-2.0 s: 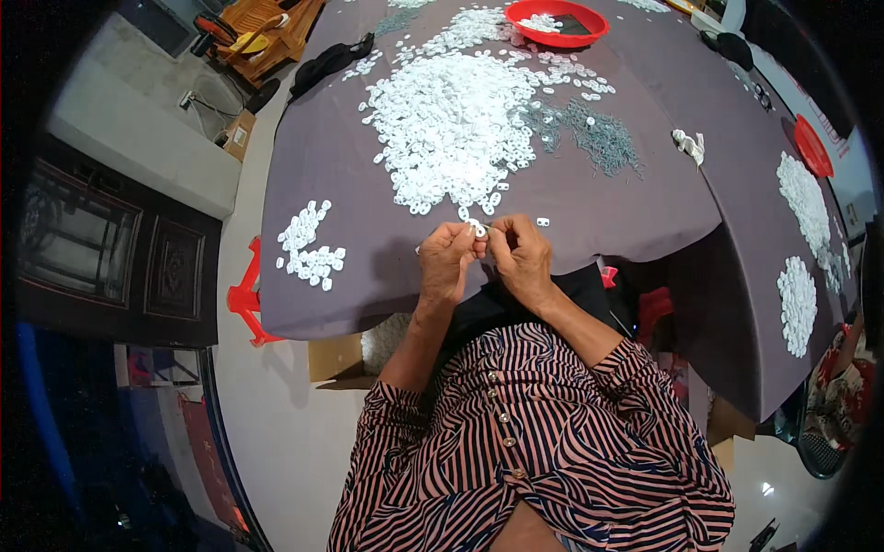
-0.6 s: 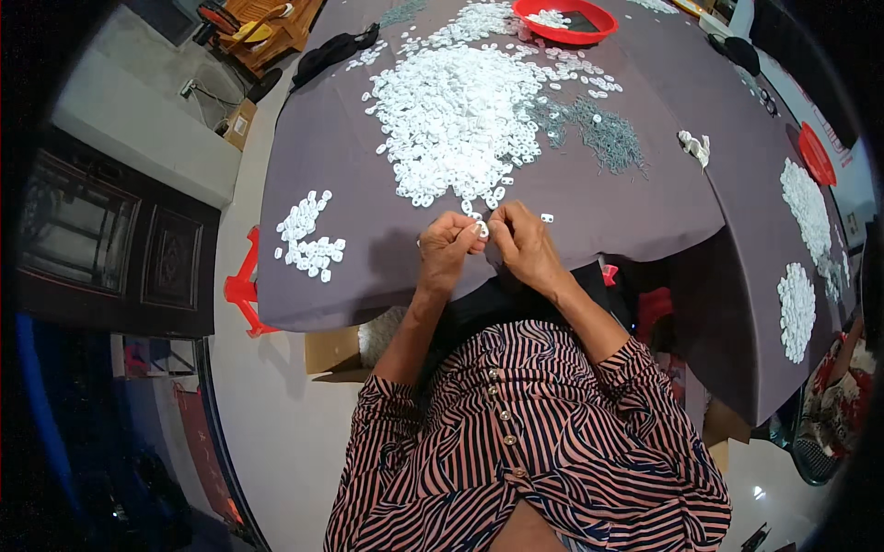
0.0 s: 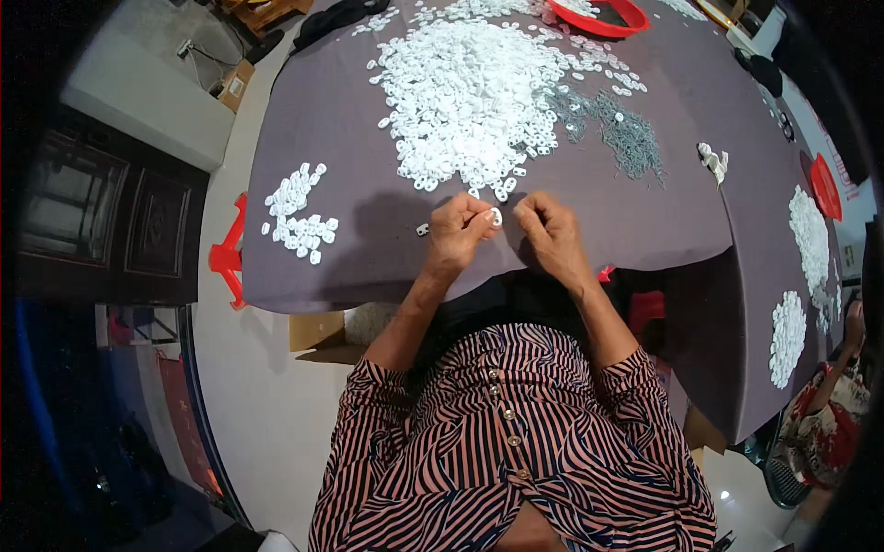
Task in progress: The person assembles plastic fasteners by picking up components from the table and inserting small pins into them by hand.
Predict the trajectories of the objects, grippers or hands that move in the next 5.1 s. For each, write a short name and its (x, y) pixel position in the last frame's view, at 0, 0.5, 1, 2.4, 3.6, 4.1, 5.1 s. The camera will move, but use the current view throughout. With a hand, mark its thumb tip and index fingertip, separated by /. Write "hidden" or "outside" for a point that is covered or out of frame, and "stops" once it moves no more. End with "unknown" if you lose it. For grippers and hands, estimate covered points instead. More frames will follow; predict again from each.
small white plastic fastener piece: (553, 214) (553, 214) (553, 214) (553, 214) hidden (522, 223) (518, 232)
left hand: (497, 224)/(499, 223) (492, 251)/(495, 246) (487, 272)/(491, 263) (502, 241)/(501, 235) (513, 251)/(514, 247) (517, 244)/(523, 247) (520, 245)/(525, 252)
right hand: (533, 223)/(534, 225) (604, 208)/(600, 204) (609, 227)/(605, 228) (616, 185)/(617, 184) (575, 229)/(578, 223) (540, 231)/(536, 234) (537, 243)/(537, 248)

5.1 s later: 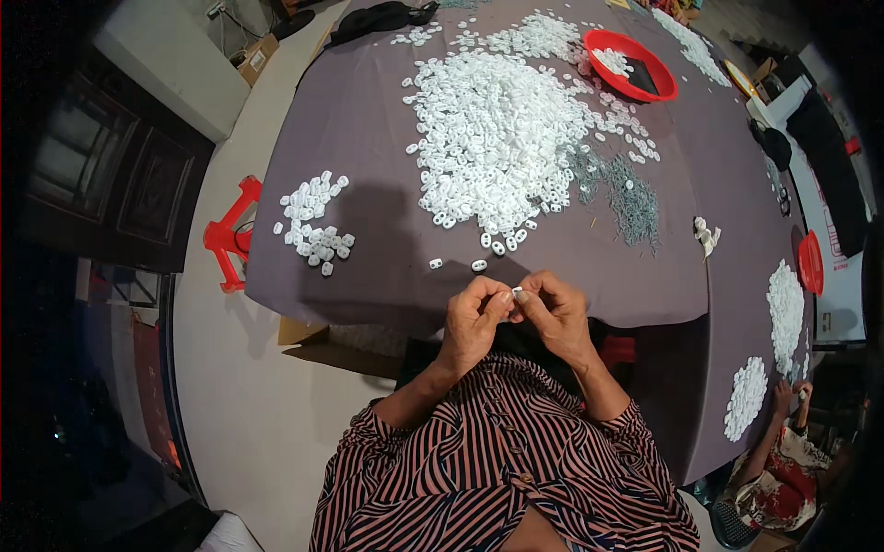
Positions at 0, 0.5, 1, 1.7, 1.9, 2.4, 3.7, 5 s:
white oval two-hole plastic piece: (479, 265) (479, 265) (479, 265) (479, 265) (479, 265) (479, 265) (507, 288) (515, 299)
small white plastic fastener piece: (517, 291) (513, 284) (513, 292) (511, 290) (516, 295) (540, 293) (543, 281) (532, 290)
left hand: (518, 308)/(521, 313) (512, 305)/(514, 304) (512, 310)/(512, 310) (509, 305)/(512, 307) (513, 310)/(515, 313) (485, 299)/(486, 293) (508, 305)/(511, 300) (516, 311)/(522, 309)
right hand: (534, 307)/(533, 311) (529, 300)/(526, 308) (528, 308)/(529, 316) (543, 312)/(539, 295) (542, 316)/(537, 300) (549, 307)/(545, 310) (556, 300)/(552, 297) (546, 307)/(545, 304)

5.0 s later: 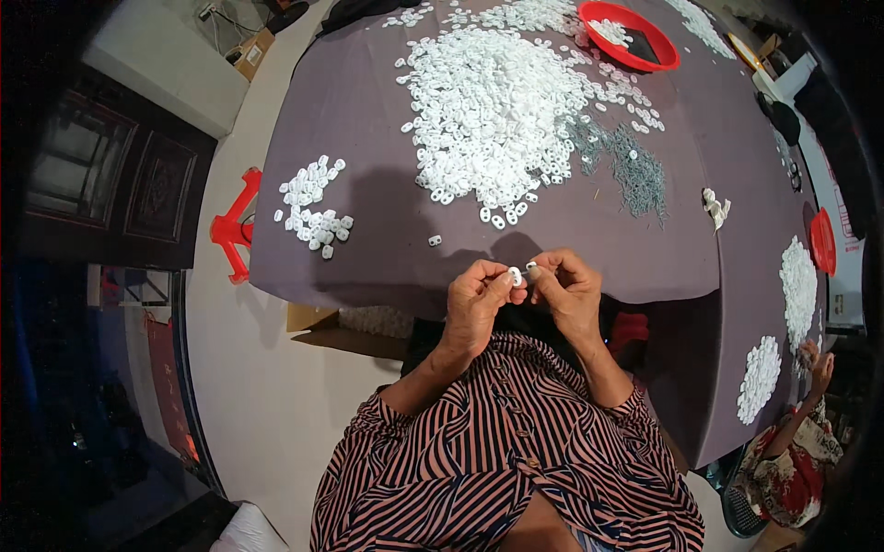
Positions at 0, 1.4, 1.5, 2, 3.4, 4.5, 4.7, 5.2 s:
white oval two-hole plastic piece: (515, 276) (521, 284) (521, 284) (527, 286) (528, 289) (529, 281) (528, 280) (414, 239)
small white plastic fastener piece: (532, 266) (522, 274) (522, 273) (527, 276) (527, 282) (530, 277) (528, 275) (414, 238)
left hand: (516, 289)/(523, 287) (519, 289)/(527, 297) (518, 287)/(527, 296) (523, 293)/(529, 302) (523, 297)/(526, 305) (525, 292)/(530, 300) (522, 290)/(528, 298) (417, 255)/(417, 263)
right hand: (547, 284)/(547, 281) (545, 291)/(538, 289) (546, 292)/(539, 290) (549, 289)/(546, 297) (534, 314)/(546, 304) (533, 306)/(541, 289) (535, 309)/(546, 286) (583, 280)/(585, 271)

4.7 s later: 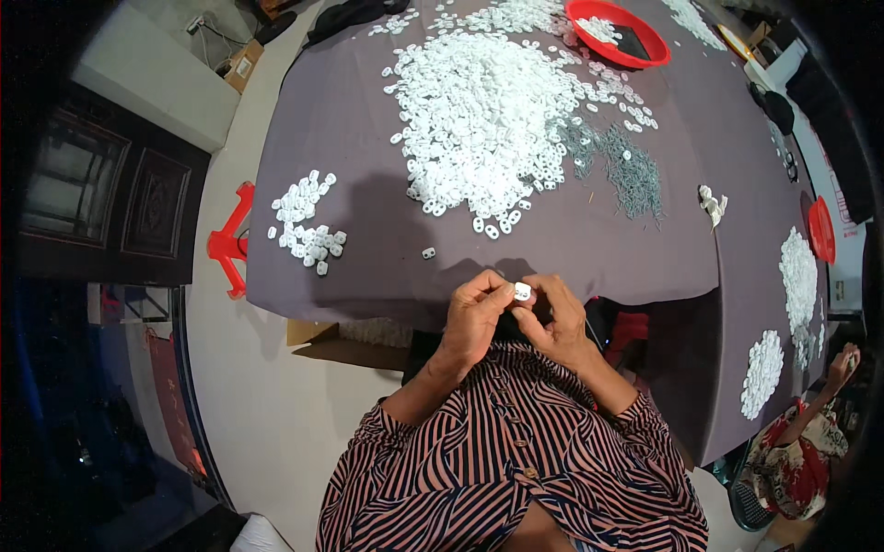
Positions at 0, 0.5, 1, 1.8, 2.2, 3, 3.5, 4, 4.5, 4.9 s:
white oval two-hole plastic piece: (522, 293) (405, 256) (384, 243) (355, 224) stops
small white plastic fastener piece: (522, 288) (405, 255) (384, 241) (355, 223) stops
small white plastic fastener piece: (428, 253) (428, 253) (428, 253) (428, 253) (488, 264) (501, 280) (505, 280) (515, 265) (518, 273) (519, 273)
left hand: (518, 301)/(524, 310) (411, 269)/(412, 278) (332, 256)/(330, 252) (438, 272)/(436, 264) (498, 282)/(499, 275) (513, 293)/(514, 291) (518, 297)/(520, 296) (526, 283)/(527, 278) (524, 288)/(525, 276) (524, 295)/(528, 288)
right hand: (532, 320)/(542, 297) (580, 287)/(581, 279) (623, 215)/(619, 204) (591, 246)/(594, 243) (538, 277)/(537, 271) (529, 289)/(525, 290) (533, 291)/(531, 293) (550, 274)/(539, 277) (546, 278)/(532, 274) (542, 283)/(539, 290)

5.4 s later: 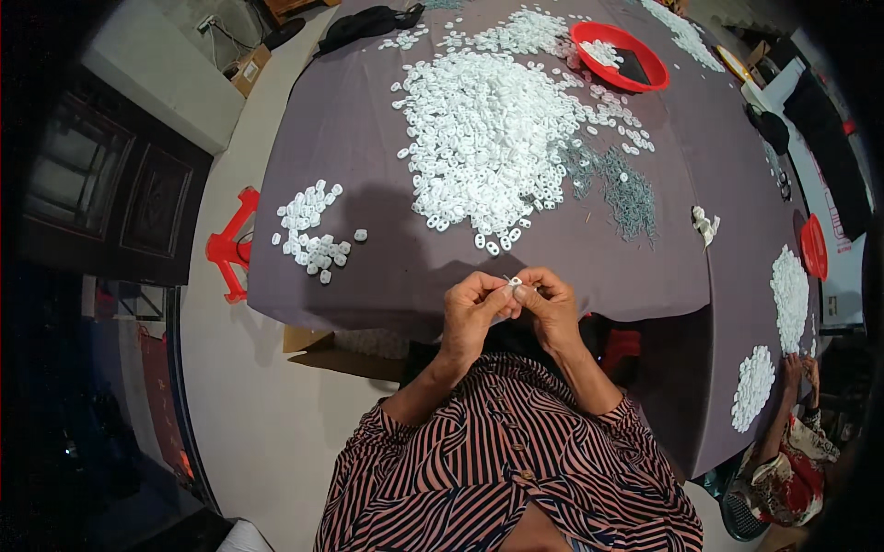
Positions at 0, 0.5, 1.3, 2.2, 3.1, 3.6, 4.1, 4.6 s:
small white plastic fastener piece: (514, 282) (516, 288) (525, 300) (567, 278) (533, 285) (537, 289) (534, 296) (530, 299)
white oval two-hole plastic piece: (493, 247) (493, 247) (493, 247) (490, 246) (515, 295) (513, 297) (518, 308) (520, 308)
small metal pin: hidden hidden hidden (557, 279) (526, 290) (529, 295) (527, 303) hidden
left hand: (518, 302)/(521, 303) (517, 306)/(516, 301) (524, 310)/(526, 312) (499, 271)/(497, 261) (516, 306)/(526, 301) (511, 305)/(519, 311) (515, 311)/(519, 323) (517, 313)/(521, 324)
right hand: (529, 302)/(525, 300) (532, 301)/(528, 303) (539, 317)/(538, 313) (576, 294)/(572, 296) (547, 305)/(549, 311) (552, 306)/(554, 312) (548, 316)/(554, 320) (545, 317)/(549, 323)

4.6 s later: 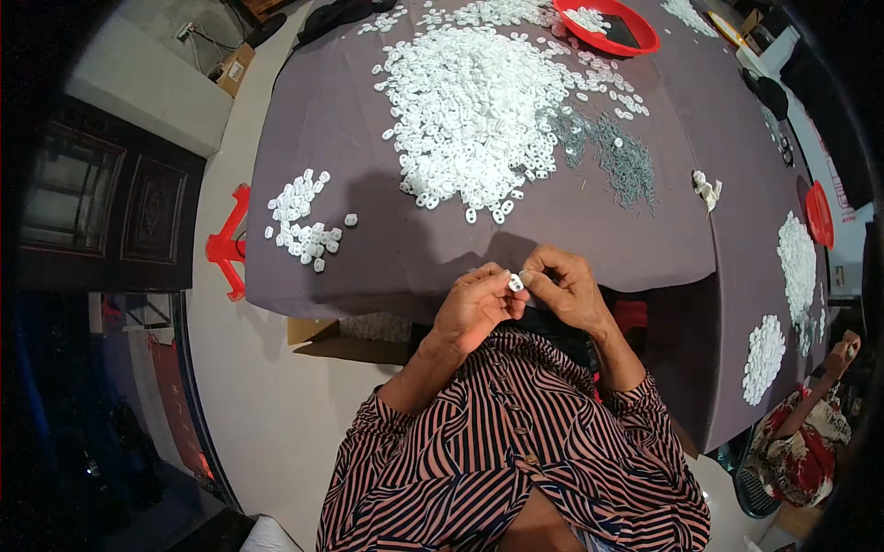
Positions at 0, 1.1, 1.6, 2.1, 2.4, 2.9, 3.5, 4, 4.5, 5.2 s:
right hand: (541, 290)/(547, 296) (541, 290)/(544, 290) (538, 290)/(542, 293) (535, 298)/(534, 281) (543, 290)/(539, 291) (541, 292)/(538, 294) (541, 289)/(541, 294) (536, 303)/(537, 282) (529, 310)/(538, 300) (532, 313)/(540, 300)

